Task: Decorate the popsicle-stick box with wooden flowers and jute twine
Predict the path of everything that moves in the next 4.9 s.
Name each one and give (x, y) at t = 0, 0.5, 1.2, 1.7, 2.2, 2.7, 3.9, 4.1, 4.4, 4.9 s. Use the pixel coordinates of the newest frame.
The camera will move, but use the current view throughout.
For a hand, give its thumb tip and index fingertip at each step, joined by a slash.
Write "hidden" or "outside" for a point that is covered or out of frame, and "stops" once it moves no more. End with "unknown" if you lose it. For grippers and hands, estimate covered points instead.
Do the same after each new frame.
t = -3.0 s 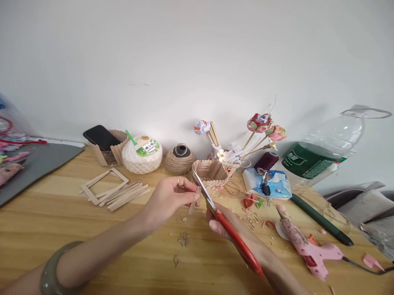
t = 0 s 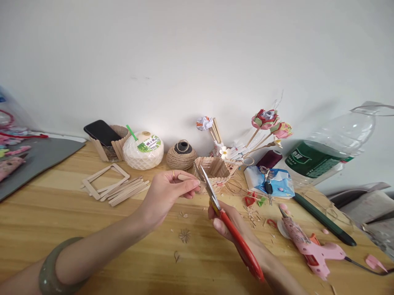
short popsicle stick piece: (189, 179) (189, 175) (193, 178) (198, 189) (202, 202) (203, 202) (204, 204) (201, 201) stops
left hand: (201, 181)/(197, 183) (199, 179)/(196, 182) (197, 176)/(191, 178) (202, 188)/(200, 190) (205, 192)/(198, 191) (206, 192)/(200, 191) (207, 193)/(199, 192) (206, 190)/(199, 190) stops
right hand: (211, 219)/(216, 225) (209, 224)/(218, 227) (212, 214)/(216, 222) (209, 219)/(211, 224) (209, 225)/(203, 220) (209, 224)/(205, 224) (208, 222)/(216, 227) (210, 224)/(211, 229) (209, 225)/(210, 226) (208, 224)/(214, 227)

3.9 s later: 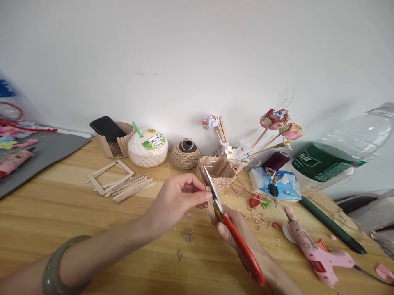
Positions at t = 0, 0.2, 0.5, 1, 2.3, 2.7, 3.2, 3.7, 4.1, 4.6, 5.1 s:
red and yellow scissors: (226, 218) (225, 217) (226, 218) (226, 217) (232, 215) (286, 280) outside (272, 294) (273, 292) (273, 290) (272, 287)
short popsicle stick piece: (211, 204) (207, 201) (206, 202) (206, 201) (202, 191) (223, 242) (233, 253) (232, 251) (231, 253) stops
left hand: (213, 193)/(205, 192) (212, 191)/(205, 190) (211, 190)/(204, 191) (210, 190)/(204, 191) (209, 190)/(209, 187) (239, 233)/(229, 228) (247, 249)/(239, 246) (243, 246)/(238, 245) (242, 248)/(237, 249) (239, 245)/(236, 249) (241, 243)/(236, 248)
right hand: (215, 224)/(221, 228) (217, 225)/(216, 230) (215, 226)/(215, 227) (215, 225)/(219, 228) (222, 223)/(230, 229) outside outside outside outside (251, 293)/outside (249, 291)/outside

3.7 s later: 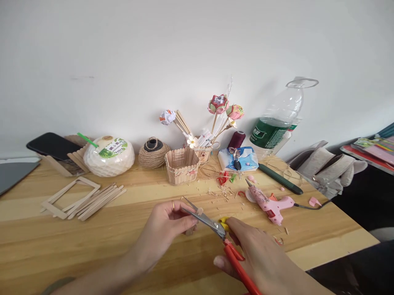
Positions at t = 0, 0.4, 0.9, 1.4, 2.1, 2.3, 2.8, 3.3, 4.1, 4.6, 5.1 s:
red and yellow scissors: (228, 244) (228, 242) (227, 241) (227, 239) (218, 228) (214, 225) (212, 223) (242, 212) (247, 213) (216, 189) (202, 182)
short popsicle stick piece: (193, 224) (193, 226) (190, 226) (190, 226) (190, 225) (189, 222) (189, 220) (167, 208) (139, 193) stops
tiny wooden petal piece: hidden hidden hidden hidden hidden hidden hidden (208, 196) (211, 194) (196, 196) (183, 187)
left hand: (200, 217)/(197, 218) (200, 219)/(198, 221) (197, 217)/(195, 221) (198, 215)/(196, 220) (199, 216)/(193, 222) (197, 214)/(191, 220) (198, 212)/(191, 218) (157, 193)/(157, 194) (216, 192)/(214, 188) (196, 195)/(196, 196) (184, 184)/(184, 187)
right hand: (212, 258)/(233, 250) (212, 259)/(234, 259) (210, 250)/(235, 259) (208, 249)/(236, 255) (203, 227)/(227, 251) (200, 226)/(225, 246) (199, 226)/(224, 244) (233, 215)/(245, 234) (239, 214)/(242, 230) (197, 197)/(202, 195) (185, 189)/(192, 184)

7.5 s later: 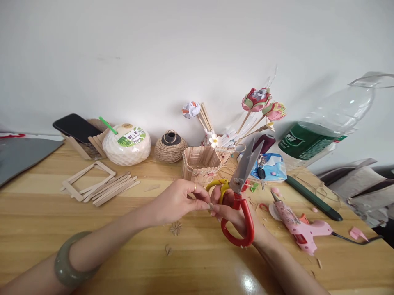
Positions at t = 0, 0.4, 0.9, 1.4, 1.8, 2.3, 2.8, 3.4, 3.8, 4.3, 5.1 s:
red and yellow scissors: (237, 197) (237, 199) (240, 198) (230, 188) (234, 188) (238, 186) (235, 191) (232, 194) (223, 204) (220, 206) (220, 205)
tiny wooden petal piece: (211, 206) (212, 203) (212, 209) (197, 187) (197, 186) (197, 181) (196, 174) (196, 173) (198, 170) (199, 174) (199, 175)
left hand: (211, 205)/(212, 209) (214, 202)/(209, 204) (215, 208)/(213, 214) (199, 188)/(195, 188) (199, 187)/(198, 183) (199, 179)/(197, 177) (198, 175)/(195, 174) (199, 172)/(197, 174) (200, 169)/(197, 173) (202, 174)/(199, 178) (201, 175)/(198, 178)
right hand: (208, 207)/(216, 205) (209, 204)/(216, 202) (210, 211)/(217, 208) (224, 202)/(225, 198) (223, 197)/(226, 195) (220, 194)/(227, 195) (218, 196)/(221, 199) (213, 198)/(218, 204) (204, 212)/(213, 216) (202, 213)/(210, 213) (200, 212)/(209, 213)

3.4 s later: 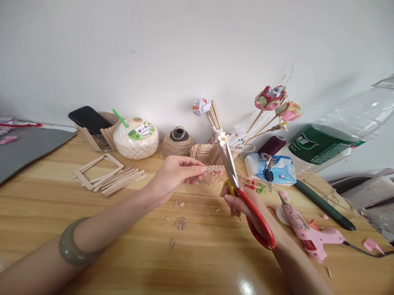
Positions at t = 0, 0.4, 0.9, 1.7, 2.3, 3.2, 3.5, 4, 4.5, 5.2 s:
red and yellow scissors: (240, 193) (231, 201) (228, 203) (228, 203) (228, 203) (227, 203) (228, 202) (228, 203) (227, 202) (239, 190)
right hand: (221, 195)/(225, 202) (212, 208)/(220, 213) (210, 209)/(216, 211) (208, 208)/(216, 210) (210, 206)/(222, 213) (209, 205)/(226, 214) (210, 204)/(226, 214) (208, 205)/(226, 213) (207, 206)/(229, 213) (220, 192)/(236, 201)

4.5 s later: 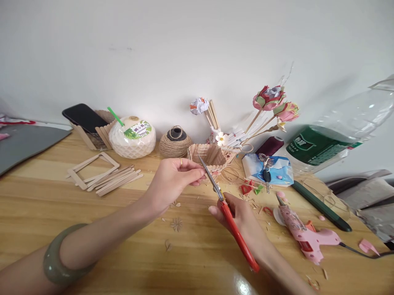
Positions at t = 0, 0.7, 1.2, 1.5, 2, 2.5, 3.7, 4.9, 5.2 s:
red and yellow scissors: (223, 203) (236, 191) (225, 199) (220, 199) stops
tiny wooden petal piece: (204, 171) (201, 170) (159, 205) (159, 211) (162, 212) (160, 208) (166, 211) hidden hidden
left hand: (208, 170)/(206, 173) (204, 168)/(200, 171) (160, 208)/(159, 207) (160, 214)/(158, 214) (165, 213)/(161, 214) (156, 209)/(161, 209) (163, 215)/(164, 217) (154, 213)/(156, 218) (159, 206)/(163, 211)
right hand: (204, 207)/(225, 214) (217, 193)/(233, 202) (226, 204)/(228, 202) (228, 207)/(225, 197) (182, 211)/(182, 203) (175, 212)/(168, 214) (169, 209)/(166, 214) (169, 211)/(165, 217) (168, 212)/(165, 218)

